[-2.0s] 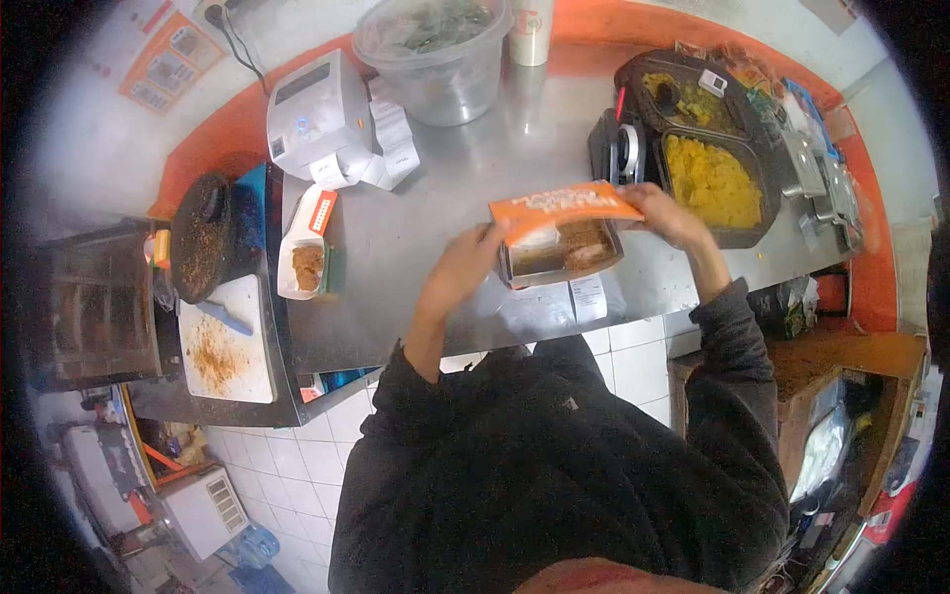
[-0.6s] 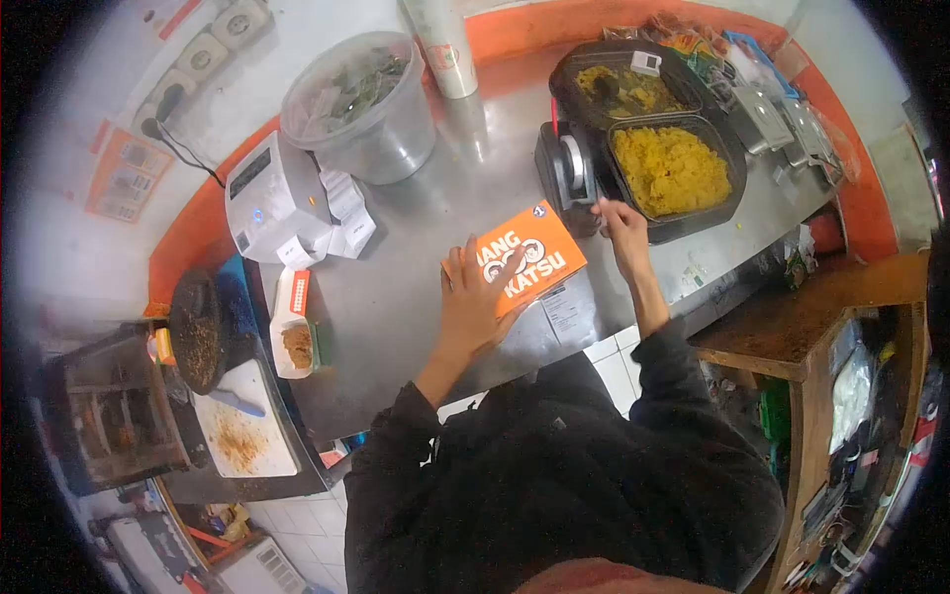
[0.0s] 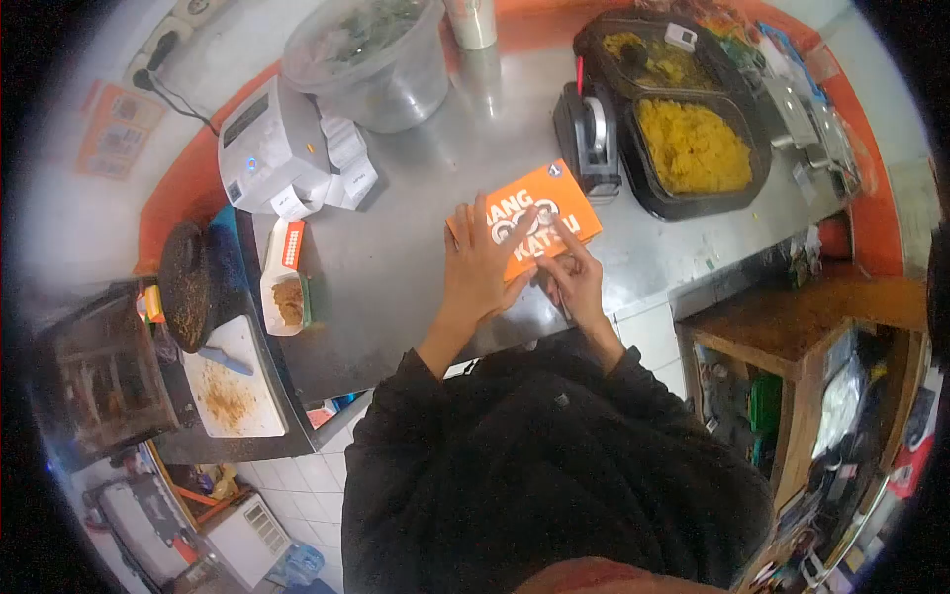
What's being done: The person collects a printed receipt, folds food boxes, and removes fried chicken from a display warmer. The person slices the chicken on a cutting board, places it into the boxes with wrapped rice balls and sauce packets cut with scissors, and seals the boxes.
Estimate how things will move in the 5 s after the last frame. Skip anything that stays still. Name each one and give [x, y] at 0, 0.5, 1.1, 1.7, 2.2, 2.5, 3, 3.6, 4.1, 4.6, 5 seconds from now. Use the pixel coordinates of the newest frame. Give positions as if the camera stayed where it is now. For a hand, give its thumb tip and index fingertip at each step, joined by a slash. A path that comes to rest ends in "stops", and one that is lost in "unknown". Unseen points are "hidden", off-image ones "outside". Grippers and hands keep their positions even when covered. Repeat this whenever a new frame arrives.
small white chicken box: [287, 290] [287, 290] [287, 290] [287, 290] [287, 290] [287, 290] [287, 290] [294, 290] [302, 297] [317, 284] [321, 283]
small sauce packet: hidden hidden hidden hidden hidden hidden hidden [447, 229] [315, 318] [309, 325] [317, 319]
left hand: [531, 270]/[534, 214] [543, 246]/[526, 191] [568, 187]/[535, 176] [563, 204]/[528, 200] [565, 230]/[541, 218] [568, 227]/[546, 217] [494, 223]/[467, 213] [280, 311]/[276, 305] [292, 304]/[294, 296] [302, 263]/[307, 260] [295, 264]/[309, 262]
right hand: [547, 262]/[540, 246] [654, 206]/[638, 181] [723, 32]/[719, 28] [723, 43]/[721, 37] [725, 39]/[722, 34] [736, 43]/[732, 39] [780, 43]/[776, 40] [438, 217]/[435, 212] [328, 313]/[315, 311] [308, 306]/[302, 291] [316, 298]/[315, 276]

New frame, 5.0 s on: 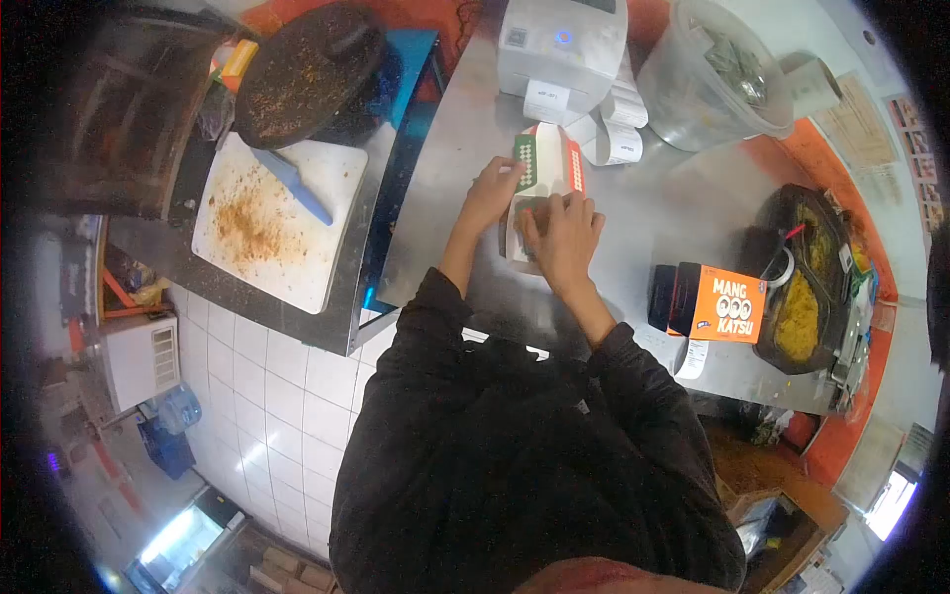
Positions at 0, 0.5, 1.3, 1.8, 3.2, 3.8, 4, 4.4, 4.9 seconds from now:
small white chicken box: [543, 208] [550, 228] [543, 260] [566, 283] [740, 307] [742, 317] [749, 299] [739, 302] [739, 302]
printed receipt: [693, 359] [693, 359] [693, 359] [693, 359] [693, 359] [693, 359] [693, 359] [693, 359] [778, 391]
left hand: [519, 163]/[515, 167] [521, 195]/[509, 178] [565, 300]/[583, 251] [598, 322]/[607, 274] [758, 344]/[775, 308] [753, 349]/[777, 302] [754, 348]/[798, 321] [699, 379]/[692, 368] [756, 393]/[750, 389]
right hand: [531, 219]/[550, 199] [588, 214]/[599, 187] [575, 294]/[580, 275] [593, 312]/[597, 301] [760, 334]/[755, 338] [773, 356]/[804, 330] [775, 352]/[791, 327] [769, 299]/[759, 299] [752, 334]/[751, 337]

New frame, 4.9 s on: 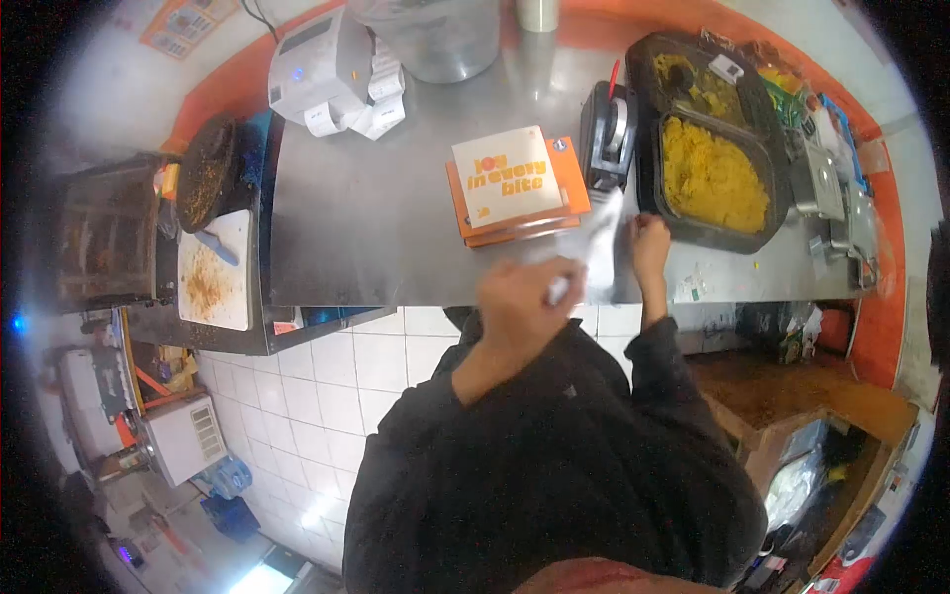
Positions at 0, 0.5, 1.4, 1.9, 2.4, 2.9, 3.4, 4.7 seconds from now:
stack of orange Mang Katsu boxes: [520, 195] [520, 195] [515, 263] [693, 447] [765, 489] [777, 490] stops
small white chicken box: [506, 175] [493, 176] [488, 243] [698, 444] [774, 495] [791, 493] stops
printed receipt: [597, 249] [505, 182] [492, 245] [709, 456] [777, 501] [795, 496] stops
clear plastic bag: hidden hidden hidden hidden hidden [783, 506] [773, 500] [752, 571]
left hand: [571, 267]/[557, 265] [495, 185]/[483, 158] [455, 233]/[478, 215] [698, 390]/[701, 395] [791, 472]/[780, 469] [809, 438]/[804, 423] [780, 535]/[793, 525] [773, 573]/[772, 568]
right hand: [629, 214]/[634, 219] [529, 154]/[519, 109] [550, 258]/[543, 252] [720, 488]/[718, 453] [766, 510]/[764, 498] [784, 509]/[785, 504] [780, 500]/[781, 500] [749, 588]/[747, 581]

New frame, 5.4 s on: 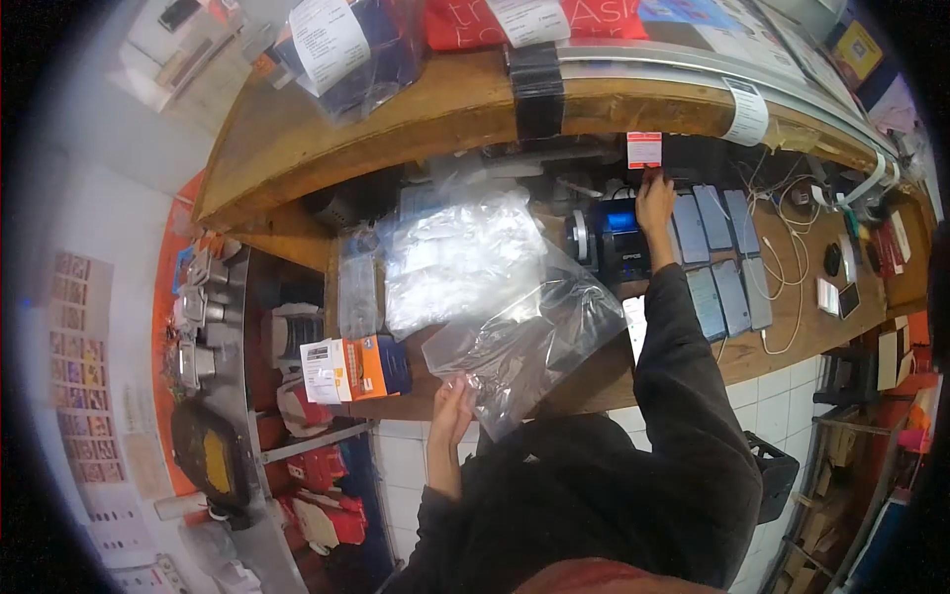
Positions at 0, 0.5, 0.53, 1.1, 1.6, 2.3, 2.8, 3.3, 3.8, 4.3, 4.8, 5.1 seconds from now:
clear plastic bag: [527, 342] [557, 357] [560, 358] [563, 374] [558, 319] [476, 315] [509, 381] [524, 389] [519, 395] [503, 381] stops
left hand: [459, 383]/[462, 370] [513, 366]/[519, 350] [521, 370]/[527, 353] [511, 347]/[535, 340] [475, 332]/[476, 320] [384, 389]/[372, 373] [438, 426]/[435, 419] [422, 416]/[432, 411] [434, 414]/[445, 407] [418, 392]/[435, 379] [451, 384]/[445, 369] [502, 371]/[507, 351]
right hand: [644, 181]/[649, 170] [501, 359]/[490, 339] [504, 355]/[494, 342] [587, 386]/[599, 382] [640, 331]/[650, 322] [580, 332]/[580, 305] [594, 382]/[579, 374] [620, 352]/[607, 352] [605, 362]/[588, 364] [581, 360]/[581, 354] [523, 394]/[505, 355] [527, 401]/[507, 376]

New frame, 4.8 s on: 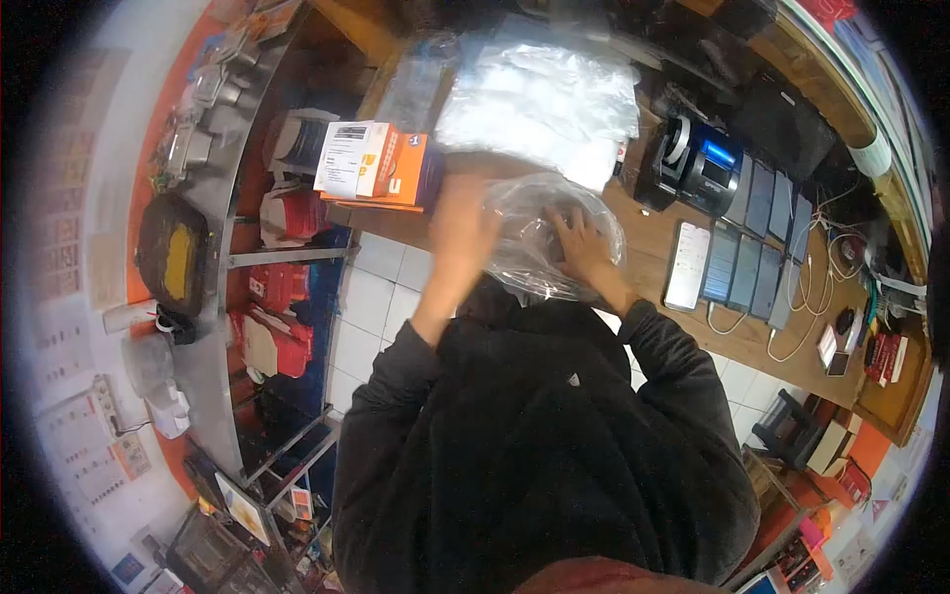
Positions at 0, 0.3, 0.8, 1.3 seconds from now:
clear plastic bag: [549, 235] [548, 242] [546, 226] [497, 217]
left hand: [502, 216]/[499, 197] [549, 229]/[563, 210] [514, 219]/[529, 185] [310, 135]/[309, 114]
right hand: [556, 263]/[555, 214] [553, 273]/[544, 238] [563, 253]/[554, 201] [431, 160]/[441, 159]

